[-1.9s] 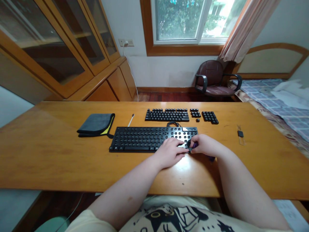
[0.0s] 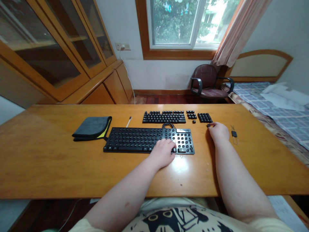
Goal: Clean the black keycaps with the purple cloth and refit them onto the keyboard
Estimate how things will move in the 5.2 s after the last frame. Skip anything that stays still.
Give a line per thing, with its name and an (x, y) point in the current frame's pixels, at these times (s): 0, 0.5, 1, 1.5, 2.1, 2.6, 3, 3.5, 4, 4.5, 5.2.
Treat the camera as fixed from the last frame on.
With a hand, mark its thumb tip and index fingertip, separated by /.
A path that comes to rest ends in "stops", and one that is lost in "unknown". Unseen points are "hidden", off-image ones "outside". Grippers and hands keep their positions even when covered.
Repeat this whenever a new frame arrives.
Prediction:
purple cloth: hidden hidden hidden (185, 142) (183, 141) (178, 138) (179, 141) (182, 145) (178, 149) stops
small black keycap: (209, 125) (208, 126) (208, 126) (178, 140) (175, 139) (171, 136) (171, 136) (176, 140) stops
left hand: (174, 153)/(176, 149) (176, 150)/(176, 148) (177, 154)/(178, 149) (178, 145)/(178, 139) (175, 141)/(175, 137) (173, 139)/(172, 134) (172, 139)/(171, 134) (177, 143)/(176, 138) (176, 143)/(176, 138) (177, 143)/(174, 142) (177, 143)/(174, 138)
right hand: (210, 127)/(210, 125) (206, 128)/(208, 129) (203, 127)/(205, 126) (178, 144)/(180, 141) (187, 132)/(184, 132) (180, 141)/(179, 138) (182, 146)/(182, 144) (183, 141)/(184, 141) (178, 144)/(177, 138) (178, 143)/(177, 138) (179, 141)/(179, 137)

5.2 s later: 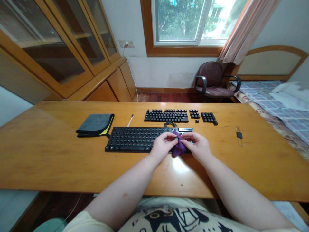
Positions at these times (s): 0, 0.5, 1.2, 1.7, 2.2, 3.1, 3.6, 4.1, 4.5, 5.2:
purple cloth: (179, 148) (179, 146) (179, 146) (181, 144) (178, 145) (189, 144) (191, 160) (203, 156) stops
small black keycap: (177, 139) (179, 139) (179, 139) (175, 137) (175, 136) (173, 135) (179, 143) (193, 144) (192, 147) (190, 149)
left hand: (178, 142)/(176, 137) (178, 142)/(178, 137) (177, 141)/(178, 138) (177, 141)/(174, 135) (176, 144)/(179, 141) (175, 139)/(171, 134) (179, 146)/(180, 141) (179, 145)/(181, 141) (178, 144)/(180, 142) (184, 159)/(189, 151)
right hand: (181, 141)/(181, 137) (182, 140)/(180, 138) (181, 141)/(180, 140) (184, 137)/(182, 136) (176, 146)/(177, 141) (199, 129)/(195, 127) (181, 145)/(179, 140) (196, 144)/(194, 142) (194, 150)/(193, 147) (192, 150)/(193, 149)

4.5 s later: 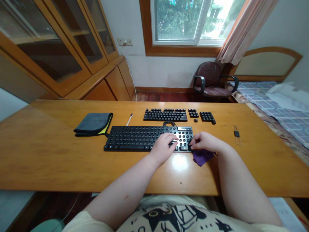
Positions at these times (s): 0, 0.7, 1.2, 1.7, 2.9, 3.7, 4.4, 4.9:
purple cloth: (202, 156) (202, 156) (202, 151) (206, 137) hidden (183, 138) (178, 141) (178, 143)
long black keycap: (213, 122) (213, 122) (215, 122) (216, 122) (173, 135) (176, 138) (169, 134) (166, 132)
left hand: (177, 143)/(179, 141) (183, 157)/(188, 150) (183, 155)/(187, 149) (182, 153)/(185, 147) (176, 136)/(177, 135) (178, 140)/(181, 140) (172, 136)/(174, 135) (163, 132)/(168, 132)
right hand: (192, 148)/(191, 146) (191, 149)/(191, 147) (199, 127)/(202, 130) (212, 123)/(216, 122) (177, 141)/(174, 135) (191, 128)/(190, 125) (184, 139)/(185, 135) (185, 148)/(181, 134)

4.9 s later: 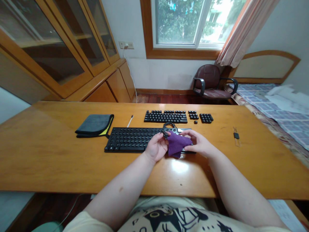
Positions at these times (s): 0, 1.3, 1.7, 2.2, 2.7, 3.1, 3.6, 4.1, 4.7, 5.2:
purple cloth: (178, 144) (187, 142) (180, 146) (175, 149) (174, 150) (175, 149) (171, 151) (180, 138) (176, 139) (180, 143)
long black keycap: (167, 133) (171, 134) (175, 139) (176, 140) (176, 141) (175, 139) (176, 136) (175, 138) (176, 141) (176, 137)
left hand: (163, 134)/(168, 134) (172, 136)/(171, 130) (178, 141)/(173, 137) (178, 140)/(173, 138) (178, 142)/(173, 140) (177, 140)/(173, 138) (175, 139)/(175, 133) (177, 142)/(174, 134) (176, 139)/(173, 139) (174, 140)/(174, 133)
right hand: (185, 150)/(181, 135) (190, 132)/(193, 136) (183, 140)/(179, 138) (179, 147)/(177, 136) (177, 146)/(175, 138) (179, 142)/(178, 140) (175, 144)/(174, 143) (181, 143)/(179, 135) (177, 146)/(175, 139) (184, 137)/(182, 138)

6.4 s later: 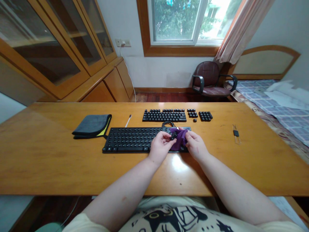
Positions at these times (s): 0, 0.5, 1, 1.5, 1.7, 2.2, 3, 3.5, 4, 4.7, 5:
purple cloth: (180, 140) (181, 140) (189, 137) (186, 140) (188, 138) (201, 138) (199, 142) (197, 144) (195, 145) (206, 128) (210, 122)
long black keycap: (173, 136) (173, 136) (173, 135) (177, 138) (179, 137) (191, 138) (194, 146) (192, 147) (191, 147) (193, 147) (193, 147)
left hand: (176, 141)/(170, 137) (179, 145)/(175, 141) (177, 140)/(169, 135) (177, 146)/(174, 138) (176, 147)/(177, 138) (173, 142)/(176, 137) stops
right hand: (184, 133)/(178, 131) (175, 144)/(176, 137) (193, 128)/(187, 127) (177, 144)/(177, 133) (180, 141)/(178, 132) (196, 143)/(191, 135) (199, 150)/(194, 143) (198, 150)/(192, 144) (195, 150)/(190, 145) (204, 123)/(204, 122) (208, 121)/(209, 117)

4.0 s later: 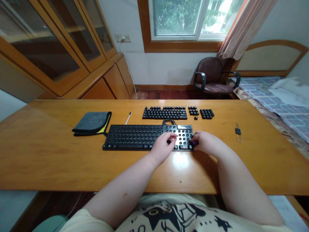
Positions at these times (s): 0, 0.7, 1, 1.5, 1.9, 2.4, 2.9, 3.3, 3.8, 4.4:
purple cloth: (196, 143) (208, 126) (212, 119) (213, 119) (214, 119) (186, 136) (185, 138) (189, 138) (183, 132) (182, 137)
small black keycap: (209, 117) (211, 117) (211, 117) (212, 117) (211, 116) (177, 137) (175, 141) (177, 139) (176, 137) (174, 135)
right hand: (196, 148)/(191, 143) (205, 121)/(205, 119) (210, 119)/(211, 115) (212, 120)/(211, 117) (208, 118)/(210, 114) (177, 139)/(178, 134) (177, 142)/(178, 138) (183, 134)/(181, 129) (188, 127)/(184, 123) (191, 126)/(187, 132)

